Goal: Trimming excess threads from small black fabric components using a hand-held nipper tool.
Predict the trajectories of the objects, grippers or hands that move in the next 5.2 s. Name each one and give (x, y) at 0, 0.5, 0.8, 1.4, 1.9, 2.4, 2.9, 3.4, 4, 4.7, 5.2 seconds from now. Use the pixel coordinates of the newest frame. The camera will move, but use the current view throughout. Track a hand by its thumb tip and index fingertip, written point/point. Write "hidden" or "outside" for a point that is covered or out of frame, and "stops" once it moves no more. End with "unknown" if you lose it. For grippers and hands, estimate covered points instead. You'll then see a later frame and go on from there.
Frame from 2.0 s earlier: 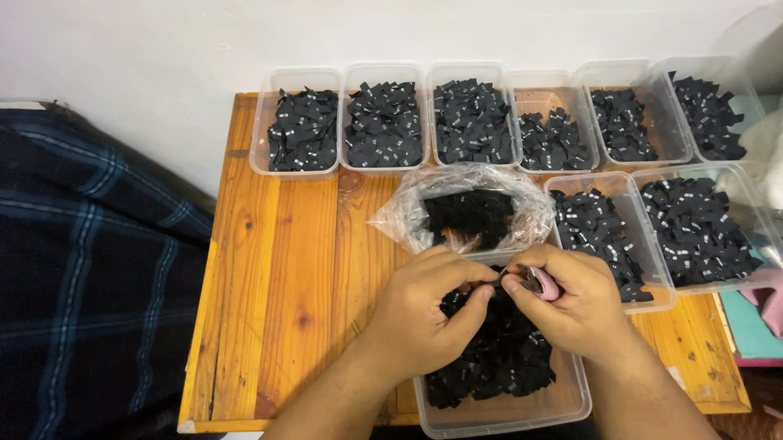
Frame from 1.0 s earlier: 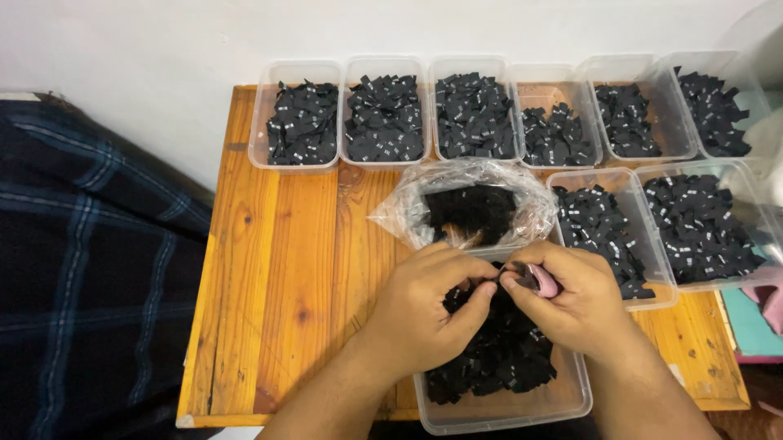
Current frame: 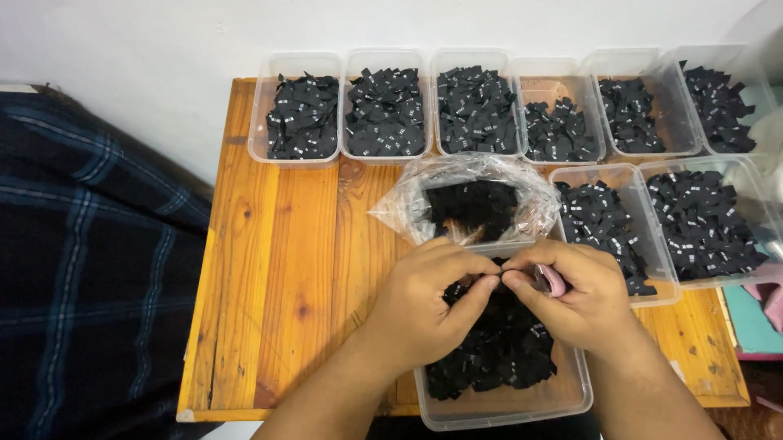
pink thread nipper: (549, 280) (557, 278) (557, 279) (563, 269) (564, 269) (558, 275) (552, 283) (556, 281) (551, 282) stops
left hand: (495, 279)/(501, 279) (496, 279)/(499, 277) (497, 279)/(499, 277) (497, 278)/(497, 279) (492, 273)/(494, 275) (475, 261)/(477, 271) (503, 282)/(500, 280) (502, 280)/(500, 274) (501, 285)/(496, 281) (502, 287)/(497, 283) (497, 280)/(503, 274)
right hand: (506, 276)/(511, 270) (517, 271)/(520, 268) (513, 274)/(517, 267) (526, 258)/(530, 259) (528, 258)/(530, 259) (517, 265)/(519, 264) (510, 278)/(517, 273) (512, 274)/(517, 271) (508, 278)/(514, 273) (505, 283)/(505, 268) (502, 286)/(511, 272)

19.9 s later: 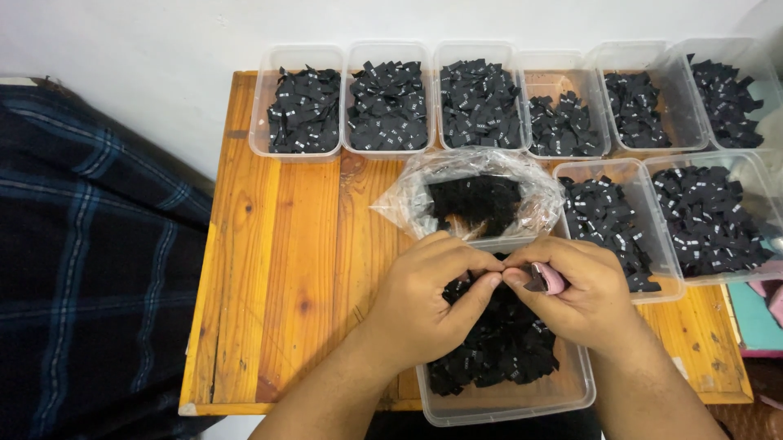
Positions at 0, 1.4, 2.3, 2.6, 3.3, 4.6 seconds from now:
right hand: (505, 274)/(508, 268) (506, 275)/(511, 269) (510, 273)/(516, 270) (506, 278)/(514, 270) (519, 270)/(523, 270) (519, 264)/(522, 267)

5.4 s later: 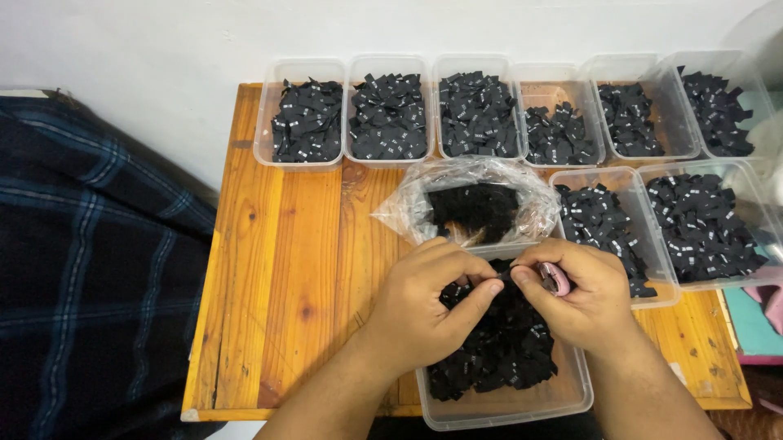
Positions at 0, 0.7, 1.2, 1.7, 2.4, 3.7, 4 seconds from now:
right hand: (516, 269)/(519, 272) (506, 278)/(511, 274) (505, 278)/(509, 273) (504, 278)/(508, 273) (504, 277)/(509, 272) (505, 282)/(512, 276) (511, 277)/(516, 272)

